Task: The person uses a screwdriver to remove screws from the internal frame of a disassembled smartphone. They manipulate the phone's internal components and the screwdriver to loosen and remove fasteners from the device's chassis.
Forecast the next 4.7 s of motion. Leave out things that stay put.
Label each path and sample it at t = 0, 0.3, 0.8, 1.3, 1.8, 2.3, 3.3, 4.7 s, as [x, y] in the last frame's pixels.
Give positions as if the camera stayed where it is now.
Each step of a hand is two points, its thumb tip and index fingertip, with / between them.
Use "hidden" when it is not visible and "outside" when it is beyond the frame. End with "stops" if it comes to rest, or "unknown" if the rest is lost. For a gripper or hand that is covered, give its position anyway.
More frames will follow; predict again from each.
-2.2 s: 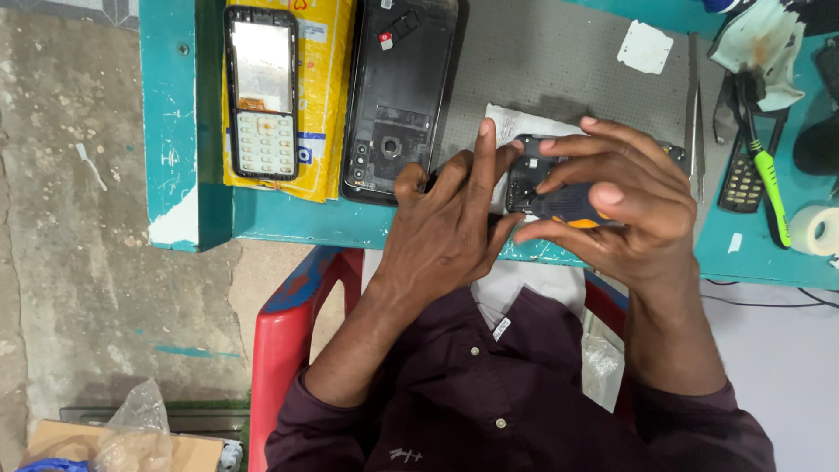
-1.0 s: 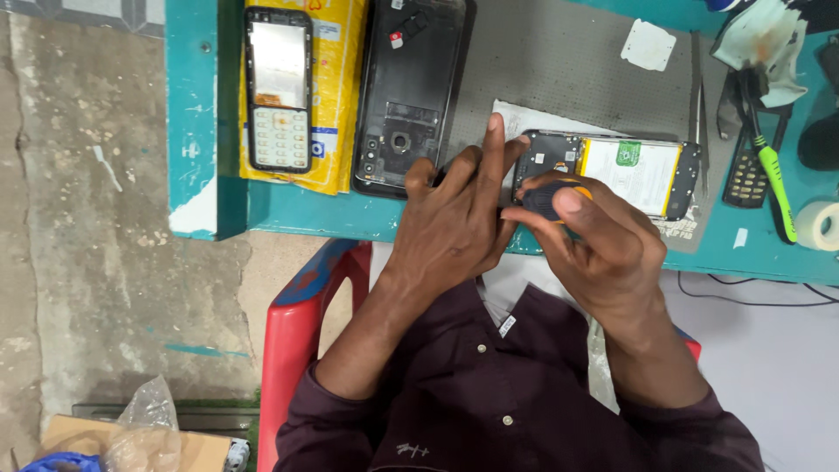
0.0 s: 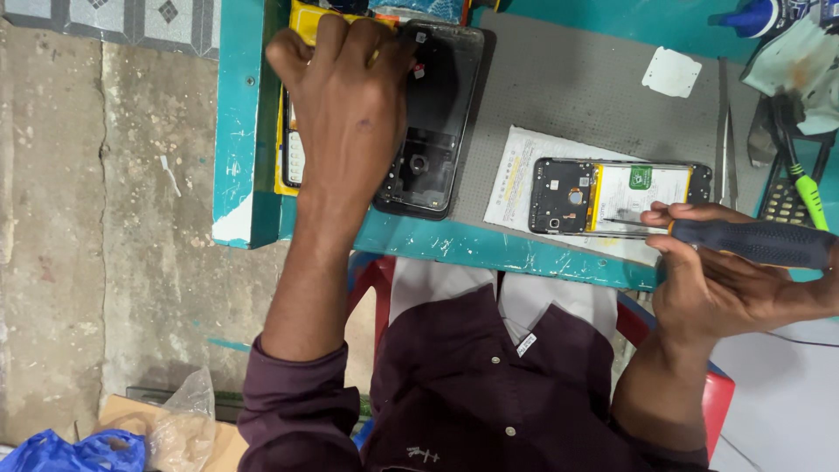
dark blue and orange screwdriver: [728, 236] [733, 236] [731, 245] [738, 322] [675, 318] [673, 337] [639, 280] [608, 252]
left hand: [392, 59]/[401, 46] [418, 49]/[421, 38] [414, 41]/[417, 37] [529, 252]/[536, 235] [537, 282]/[556, 271] [549, 275]/[545, 244] [532, 245]/[551, 215] [532, 234]/[519, 169]
right hand: [669, 220]/[826, 245] [675, 218]/[830, 249] [673, 228]/outside [699, 318]/[810, 294] [611, 311]/[797, 347] [615, 332]/[763, 355] [595, 258]/[721, 300] [558, 257]/[642, 235]

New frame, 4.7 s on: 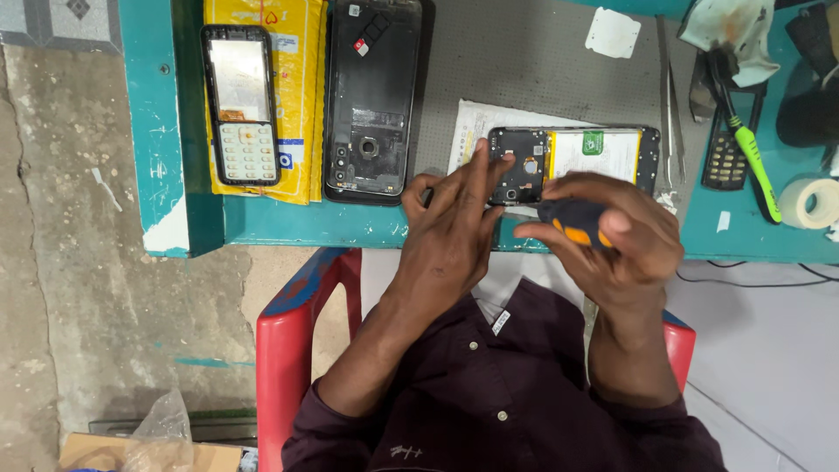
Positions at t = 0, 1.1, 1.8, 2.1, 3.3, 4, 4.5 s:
dark blue and orange screwdriver: [570, 219] [570, 194] [562, 212] [552, 218] [573, 186] [567, 189] [561, 182]
left hand: [499, 211]/[476, 144] [497, 207]/[454, 142] [498, 209]/[455, 143] [500, 209]/[460, 145] [500, 190]/[460, 125] stops
right hand: [524, 231]/[599, 197] [524, 223]/[591, 178] [526, 228]/[585, 201] [527, 237]/[576, 214] [528, 216]/[584, 171] [524, 214]/[582, 166] [533, 197]/[599, 165]

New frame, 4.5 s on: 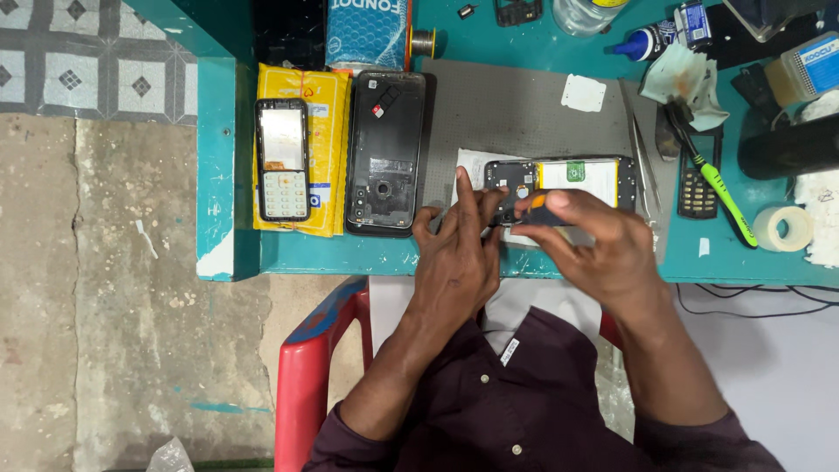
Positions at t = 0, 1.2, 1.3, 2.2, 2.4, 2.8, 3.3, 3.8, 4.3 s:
dark blue and orange screwdriver: [537, 210] [537, 215] [543, 212] [651, 211] [647, 211] [648, 208] [645, 209] stops
left hand: [497, 228]/[457, 174] [495, 225]/[455, 173] [496, 224]/[455, 173] [367, 113]/[372, 100] [360, 119]/[374, 102] [353, 126]/[372, 106] [356, 128]/[370, 114] [369, 121]/[369, 121] [367, 105]/[374, 97]
right hand: [519, 229]/[559, 189] [539, 220]/[564, 202] [542, 218]/[569, 200] [615, 214]/[723, 217] [614, 217]/[720, 219] [616, 215]/[720, 215] [616, 208]/[714, 214] [612, 209]/[710, 212] [616, 213]/[716, 218]

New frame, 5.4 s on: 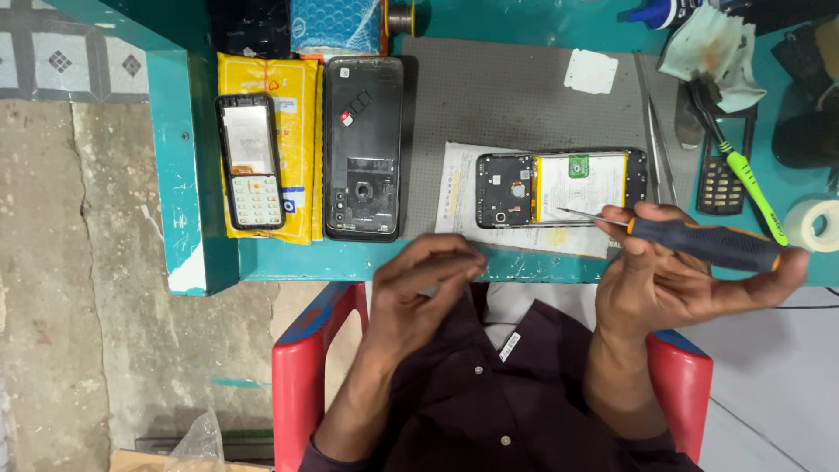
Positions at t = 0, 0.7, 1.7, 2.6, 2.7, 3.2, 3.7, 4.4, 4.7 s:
dark blue and orange screwdriver: [682, 237] [611, 314] [597, 235] [562, 212] [563, 214] [540, 210] [530, 203] [540, 198] [538, 202]
left hand: [474, 273]/[483, 258] [503, 273]/[488, 247] [481, 238]/[483, 193] [465, 230]/[464, 179] [465, 230]/[462, 179] [464, 224]/[455, 169] [509, 238]/[454, 161] [511, 239]/[436, 161] [512, 237]/[438, 160]
right hand: [639, 229]/[793, 266] [730, 360]/[585, 297] [573, 232]/[678, 241] [547, 212]/[615, 196] [546, 213]/[618, 198] [517, 226]/[570, 187] [491, 231]/[551, 174] [506, 238]/[560, 169] [505, 231]/[556, 178]

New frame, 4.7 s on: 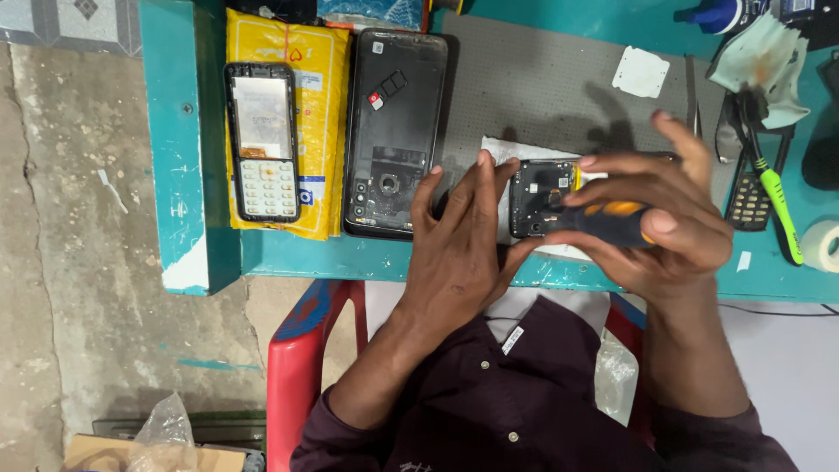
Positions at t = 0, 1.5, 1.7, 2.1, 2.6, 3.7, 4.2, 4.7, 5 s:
dark blue and orange screwdriver: [598, 222] [592, 220] [592, 218] [592, 201] [589, 217] [576, 222] [565, 221] [615, 220] [713, 233]
left hand: [543, 243]/[481, 160] [542, 241]/[482, 158] [540, 240]/[481, 157] [541, 240]/[482, 158] [541, 241]/[481, 158] [542, 238]/[486, 155] [539, 234]/[485, 152] [376, 140]/[376, 117] [369, 86]/[358, 69]
right hand: [544, 241]/[644, 209] [549, 261]/[603, 203] [542, 239]/[606, 205] [555, 225]/[632, 182] [550, 237]/[615, 201] [557, 231]/[601, 202] [552, 217]/[593, 211] [588, 221]/[682, 212] [668, 222]/[831, 265]

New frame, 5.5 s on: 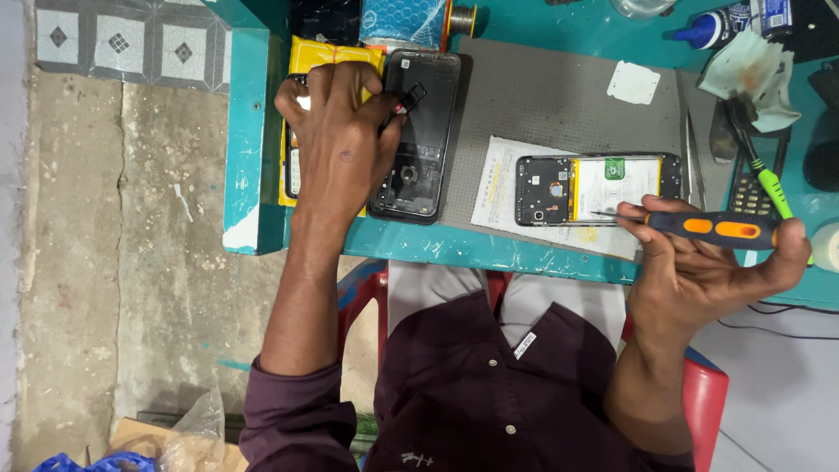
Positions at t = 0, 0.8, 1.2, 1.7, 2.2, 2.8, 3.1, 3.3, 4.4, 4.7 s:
dark blue and orange screwdriver: [695, 226] [691, 228] [691, 230] [694, 243] [667, 256] [660, 277] [650, 266] [631, 242] [608, 187] [599, 201]
black SIM tray with red and white card: [409, 100] [411, 117] [424, 120] stops
left hand: [398, 121]/[394, 100] [391, 101]/[399, 88] [401, 94]/[398, 79] [503, 205]/[513, 189] [537, 232]/[546, 212] [542, 235]/[536, 191] [538, 232]/[533, 188] [535, 227]/[534, 189] [499, 199]/[521, 154] [496, 215]/[524, 168]
right hand: [651, 224]/[779, 232] [651, 229]/[772, 237] [654, 229]/[770, 237] [658, 242]/[771, 245] [624, 251]/[781, 269] [610, 258]/[778, 302] [598, 250]/[747, 271] [599, 235]/[708, 238] [583, 194]/[671, 161] [576, 208]/[654, 177]

